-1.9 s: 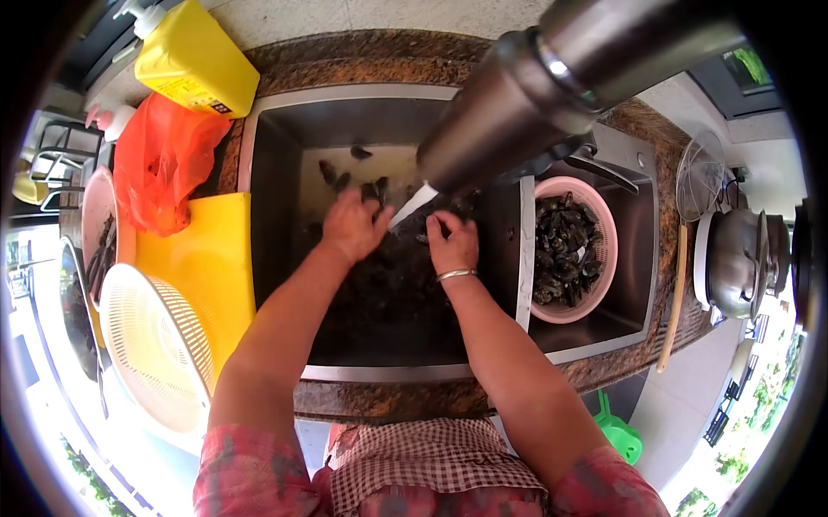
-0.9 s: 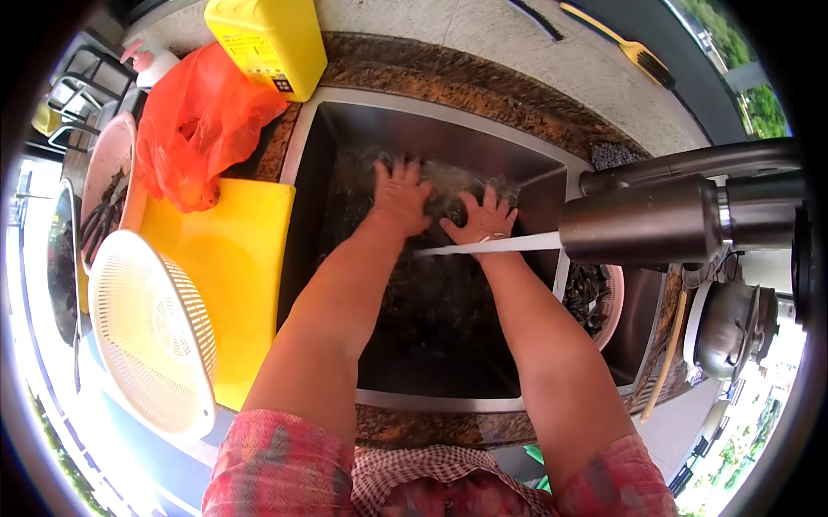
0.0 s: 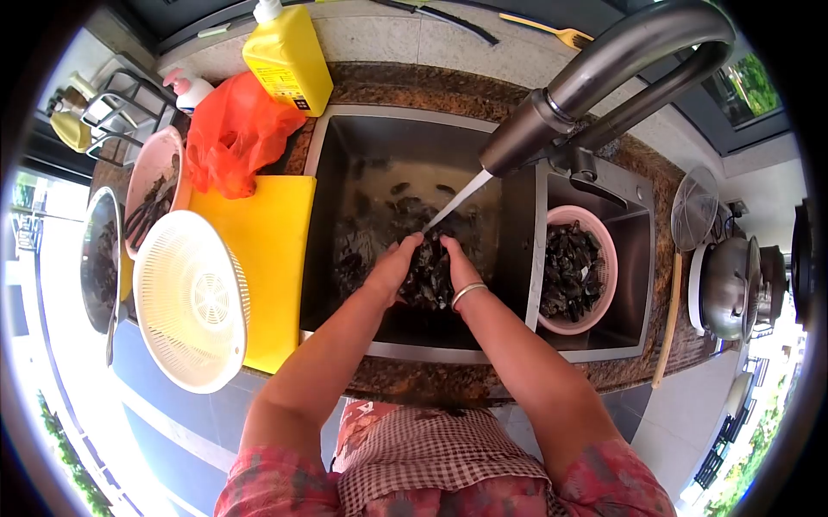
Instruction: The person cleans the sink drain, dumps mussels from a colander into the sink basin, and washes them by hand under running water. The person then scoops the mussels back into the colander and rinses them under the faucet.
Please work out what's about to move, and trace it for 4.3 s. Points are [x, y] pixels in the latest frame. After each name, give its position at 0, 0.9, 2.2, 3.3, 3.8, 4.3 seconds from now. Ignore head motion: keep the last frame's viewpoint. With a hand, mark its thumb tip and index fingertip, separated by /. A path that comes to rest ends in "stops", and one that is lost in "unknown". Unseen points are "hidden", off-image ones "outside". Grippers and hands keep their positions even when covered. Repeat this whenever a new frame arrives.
bunch of dark mussels: [426, 271] [273, 244] [204, 297] stops
left hand: [419, 232]/[423, 245] [150, 248]/[194, 231] [385, 179]/[365, 165] [384, 228]/[374, 209] [417, 252]/[420, 269] [423, 235]/[419, 236]
right hand: [445, 234]/[424, 249] [231, 196]/[237, 207] [448, 198]/[465, 175] [447, 231]/[458, 215] [422, 254]/[409, 269] [437, 234]/[416, 249]

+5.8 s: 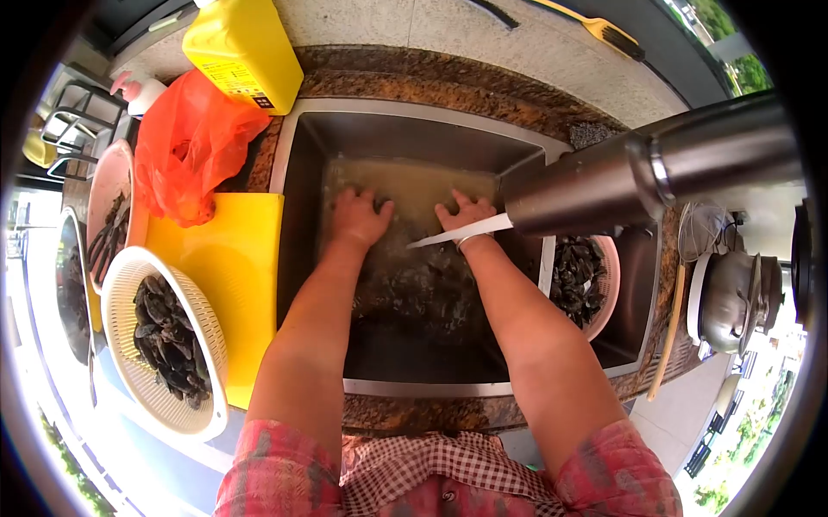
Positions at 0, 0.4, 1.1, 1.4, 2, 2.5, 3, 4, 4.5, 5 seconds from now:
left hand: [389, 205]/[372, 188] [395, 273]/[387, 260] [419, 277]/[418, 288] [420, 281]/[416, 279] [123, 376]/[104, 354] [356, 284]/[347, 263] [405, 239]/[400, 221] [405, 290]/[410, 305] [405, 265]/[439, 271] [103, 363]/[134, 326]
right hand: [438, 211]/[458, 191] [435, 271]/[445, 261] [411, 291]/[408, 298] [418, 281]/[406, 281] [147, 403]/[132, 373] [468, 256]/[481, 228] [429, 246]/[438, 227] [406, 300]/[402, 306] [469, 327]/[464, 287] [571, 359]/[574, 348]

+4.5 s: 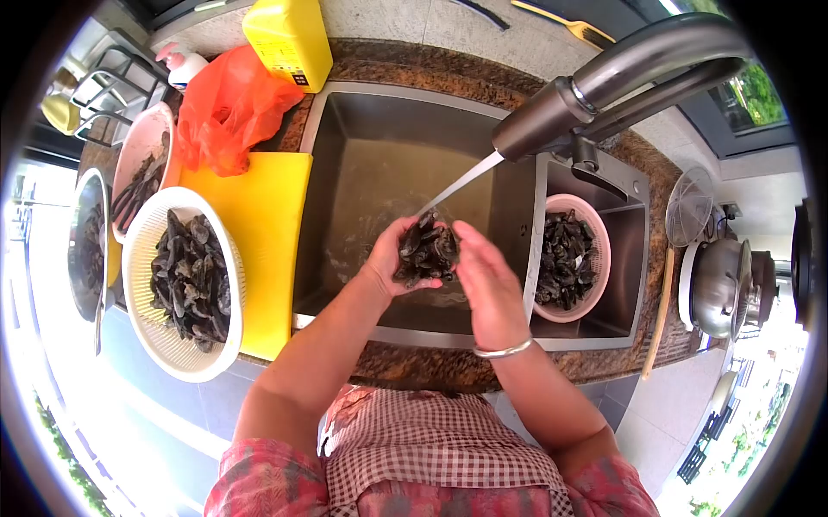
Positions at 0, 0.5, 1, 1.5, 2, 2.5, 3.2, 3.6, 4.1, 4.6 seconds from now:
left hand: [414, 217]/[443, 224] [142, 252]/[185, 218] [376, 209]/[368, 191] [432, 238]/[418, 207] [423, 224]/[420, 208] [413, 258]/[419, 250] [463, 285]/[448, 262] [477, 311]/[474, 293] [454, 291]/[453, 281] [188, 289]/[187, 263]
right hand: [468, 254]/[464, 228] [562, 313]/[565, 304] [583, 321]/[588, 316] [581, 319]/[586, 318] [581, 321]/[582, 321] stops

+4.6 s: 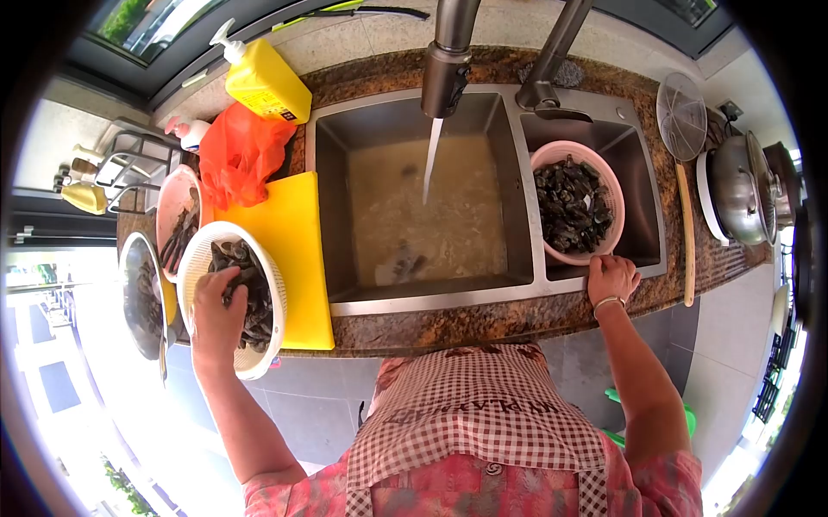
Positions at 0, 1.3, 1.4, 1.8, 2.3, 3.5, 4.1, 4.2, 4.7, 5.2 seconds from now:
white plastic colander: [233, 300] [233, 300] [233, 300] [233, 300] [233, 300] [233, 300] [247, 292] [268, 287] [430, 223] [432, 203]
bunch of dark mussels: [243, 295] [243, 295] [243, 295] [243, 295] [243, 295] [243, 295] [251, 294] [269, 290] [436, 228] [432, 207]
left hand: [231, 287]/[228, 268] [409, 171]/[398, 173] [413, 173]/[403, 167] [412, 225]/[409, 224] [405, 240]/[399, 231] [213, 308]/[193, 292] [236, 354]/[238, 343] [256, 355]/[253, 341] [394, 284]/[386, 266] [352, 207]/[355, 194]
right hand: [597, 259]/[601, 260] [598, 257]/[600, 262] [598, 258]/[601, 262] [599, 258]/[601, 261] [599, 260]/[601, 262] [597, 262]/[598, 263] [560, 259]/[563, 242] [504, 269]/[501, 245] [504, 238]/[495, 224] [506, 169]/[486, 156]

